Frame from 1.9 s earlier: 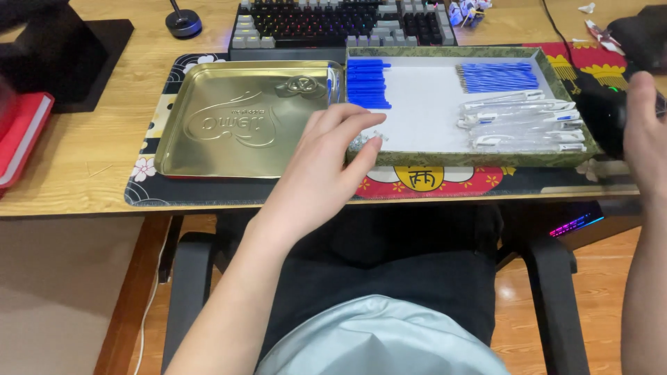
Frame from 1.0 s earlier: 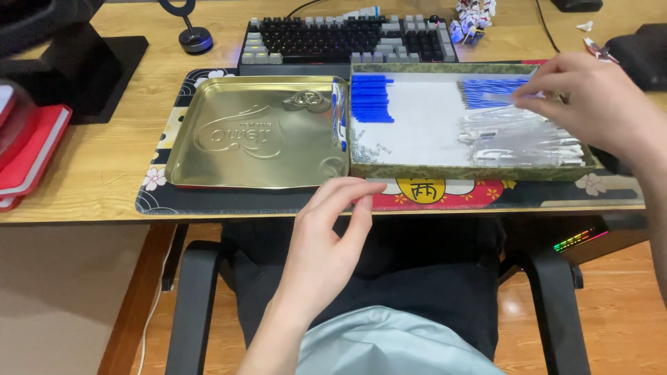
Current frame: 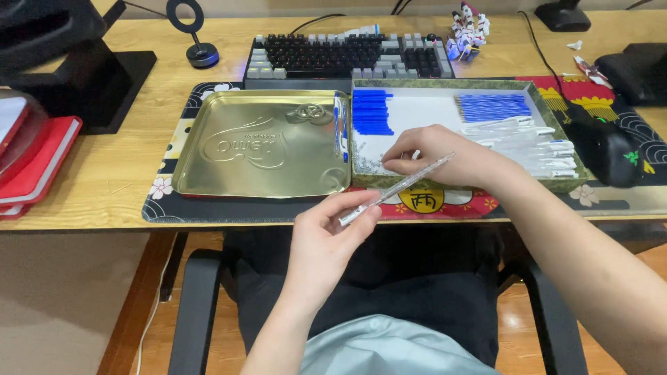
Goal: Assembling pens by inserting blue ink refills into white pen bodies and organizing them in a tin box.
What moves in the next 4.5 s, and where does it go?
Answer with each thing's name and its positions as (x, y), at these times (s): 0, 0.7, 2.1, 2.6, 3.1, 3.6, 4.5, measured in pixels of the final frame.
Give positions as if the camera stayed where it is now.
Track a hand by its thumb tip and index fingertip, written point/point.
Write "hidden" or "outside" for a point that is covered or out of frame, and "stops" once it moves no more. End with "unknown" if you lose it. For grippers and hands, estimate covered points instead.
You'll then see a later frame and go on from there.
clear pen barrel with white clip: (396, 190) (402, 198) (377, 216) (364, 219) (370, 213) stops
small metal spring: hidden (373, 157) (391, 132) (379, 169) (379, 177) hidden hidden
left hand: (379, 211)/(376, 193) (382, 216)/(383, 201) (373, 209)/(373, 197) (375, 217)/(371, 177) (379, 222)/(378, 184) (381, 221)/(381, 192) (377, 220)/(381, 194)
right hand: (385, 166)/(382, 163) (377, 158)/(372, 155) (403, 139)/(392, 130) (393, 173)/(382, 168) (387, 179)/(377, 170) (379, 194)/(374, 172) (499, 105)/(499, 113)

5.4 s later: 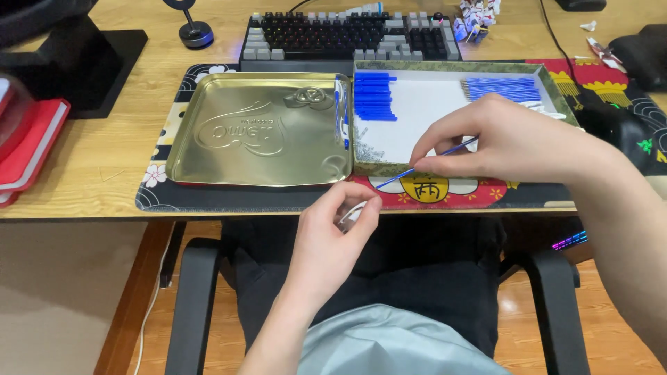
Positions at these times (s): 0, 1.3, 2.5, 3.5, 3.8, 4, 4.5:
blue plastic pen plunger: hidden (379, 117) (401, 116) (394, 177) (395, 173) (391, 176) (380, 184)
left hand: (376, 202)/(374, 208) (379, 203)/(378, 194) (379, 204)/(377, 202) (375, 199)/(379, 188) stops
right hand: (422, 170)/(418, 176) (383, 124)/(382, 114) (402, 121)/(378, 123) (382, 194)/(372, 192) (383, 195)/(374, 190) (384, 197)/(369, 186) (391, 182)/(381, 175)

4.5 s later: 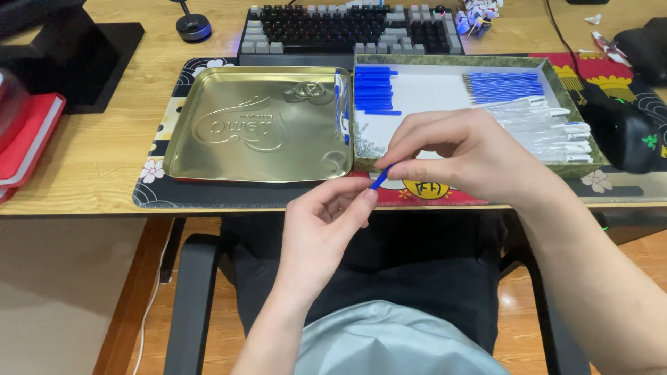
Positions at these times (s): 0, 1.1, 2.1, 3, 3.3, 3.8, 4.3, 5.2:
clear pen barrel with white clip: (350, 205) (329, 146) (305, 114) (319, 101) (324, 101) (329, 99) (329, 99) (324, 107)
blue plastic pen plunger: (379, 179) (333, 136) (287, 127) hidden hidden hidden hidden (327, 135)
clear pen barrel with white clip: hidden hidden hidden hidden hidden (541, 130) (534, 129) (371, 128)
left hand: (374, 197)/(376, 185) (330, 152)/(342, 147) (273, 140)/(286, 126) (321, 122)/(318, 122) (332, 122)/(327, 121) (337, 122)/(330, 116) (333, 121)/(327, 110) (358, 155)/(357, 138)
right hand: (390, 178)/(380, 171) (415, 193)/(389, 157) (528, 123)/(518, 119) (548, 128)/(545, 120) (550, 132)/(546, 123) (552, 135)/(544, 126) (554, 135)/(554, 124) (410, 124)/(393, 120)

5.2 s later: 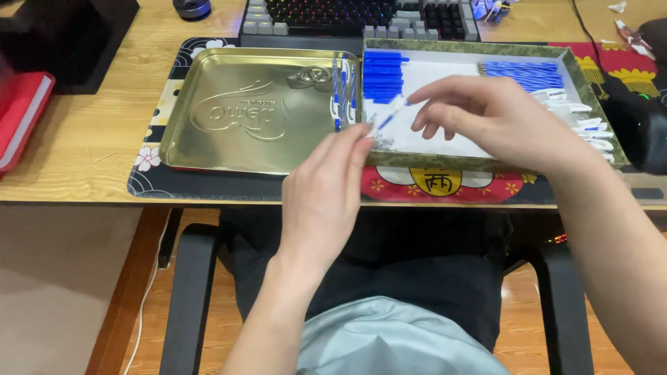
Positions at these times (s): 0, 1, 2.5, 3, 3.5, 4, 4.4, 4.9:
clear pen barrel with white clip: (384, 119) (347, 158) (341, 167) (348, 191) (352, 195) (348, 192) (350, 193) (344, 192)
small metal spring: hidden (385, 142) (395, 121) (370, 171) hidden hidden hidden hidden
thin blue ink refill: hidden hidden hidden hidden hidden hidden (512, 68) (501, 36)
left hand: (370, 148)/(369, 129) (342, 172)/(344, 164) (341, 176)/(342, 158) (367, 187)/(365, 168) (375, 193)/(375, 170) (367, 188)/(372, 171) (369, 188)/(374, 173) (361, 185)/(369, 172)
right hand: (426, 116)/(407, 111) (392, 148)/(386, 137) (401, 127)/(394, 120) (382, 174)/(369, 171) (383, 175)/(378, 178) (496, 51)/(501, 61) (511, 70)/(507, 68) (509, 42)/(501, 41)

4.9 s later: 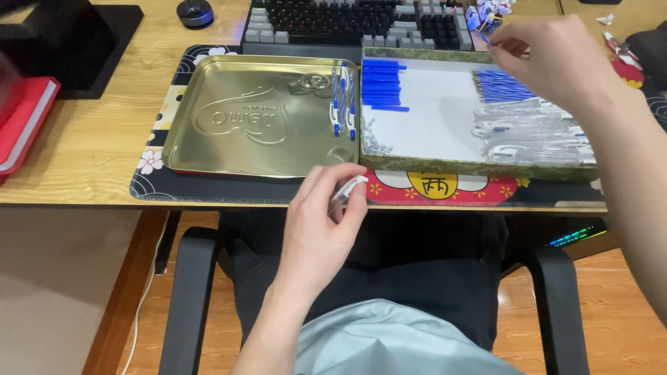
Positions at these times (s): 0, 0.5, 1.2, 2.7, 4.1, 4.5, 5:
clear pen barrel with white clip: (344, 194) (343, 196) (342, 197) (321, 198) (333, 204) stops
thin blue ink refill: (494, 46) (399, 174) (382, 168) hidden hidden hidden hidden
blue plastic pen plunger: (390, 108) (390, 108) (390, 108) (400, 132) (375, 162) (370, 164) (365, 161)
left hand: (360, 187)/(368, 175) (367, 190)/(369, 185) (365, 189)/(366, 180) (348, 178)/(353, 170) (359, 185)/(361, 177) (359, 186)/(361, 176) (356, 183)/(360, 171)
right hand: (502, 52)/(494, 51) (410, 177)/(391, 180) (369, 88)/(366, 111) (383, 149)/(377, 147) (379, 162)/(358, 167) (381, 158)/(373, 151) (374, 156)/(380, 143)

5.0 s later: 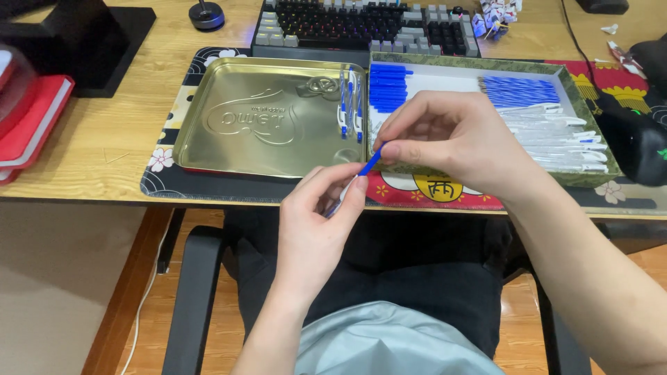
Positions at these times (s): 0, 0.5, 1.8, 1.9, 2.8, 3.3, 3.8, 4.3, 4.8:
clear pen barrel with white clip: (340, 200) (339, 197) (384, 203) (387, 204) (307, 99) (305, 94) (325, 93) (334, 91) (339, 92)
blue plastic pen plunger: (373, 160) (364, 171) hidden hidden (329, 78) (310, 75) (325, 72) (335, 71) (340, 68)
left hand: (364, 182)/(368, 170) (366, 181)/(369, 171) (387, 213)/(391, 191) (393, 213)/(393, 196) (294, 106)/(306, 93) (283, 104)/(300, 108) (330, 92)/(322, 115) (346, 95)/(337, 108) (351, 94)/(337, 107)
right hand: (382, 155)/(388, 142) (373, 170)/(371, 175) (378, 222)/(362, 142) (393, 209)/(374, 134) (402, 181)/(395, 195) (396, 189)/(389, 199) (428, 176)/(419, 186) (539, 106)/(535, 109) (532, 134)/(533, 126)

